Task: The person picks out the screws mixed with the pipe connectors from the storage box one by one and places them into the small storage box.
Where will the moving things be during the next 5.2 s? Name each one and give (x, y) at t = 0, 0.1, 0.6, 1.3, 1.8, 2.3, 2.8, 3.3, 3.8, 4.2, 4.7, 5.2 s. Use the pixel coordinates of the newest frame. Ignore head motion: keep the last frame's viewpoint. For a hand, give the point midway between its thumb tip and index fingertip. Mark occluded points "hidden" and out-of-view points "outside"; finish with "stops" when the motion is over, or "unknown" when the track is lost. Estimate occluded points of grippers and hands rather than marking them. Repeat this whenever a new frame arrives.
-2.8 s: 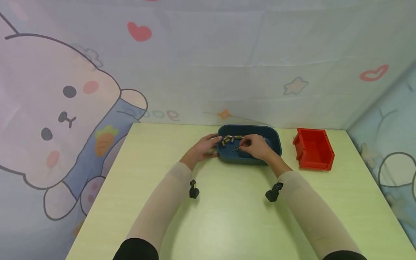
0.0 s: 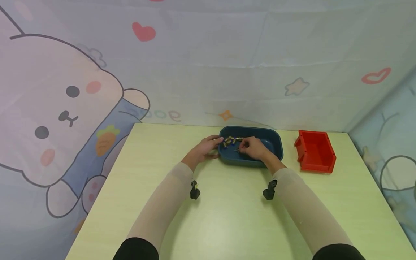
thin metal screw: (237, 150) (237, 150) (237, 149) (237, 149) (238, 148) (238, 148) (239, 147) (239, 140) (244, 139) (250, 140) (253, 140) (262, 141)
right hand: (236, 148) (237, 148) (237, 147) (237, 146) (238, 145) (238, 145) (238, 144) (239, 140) (244, 139) (250, 140) (253, 141) (262, 142)

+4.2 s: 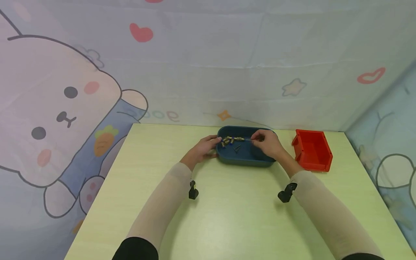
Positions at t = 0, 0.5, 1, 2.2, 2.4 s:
thin metal screw: (248, 139) (251, 140) (259, 140) (276, 137) (279, 137)
right hand: (248, 140) (251, 141) (260, 141) (274, 139) (277, 137)

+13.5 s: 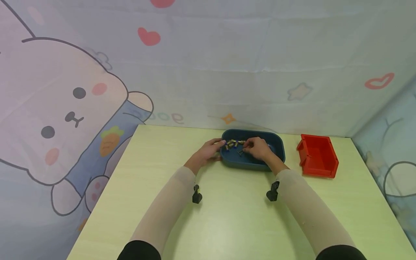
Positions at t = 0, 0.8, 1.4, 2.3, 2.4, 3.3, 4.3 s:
thin metal screw: (242, 152) (241, 152) (241, 152) (241, 152) (240, 152) (241, 151) (248, 145)

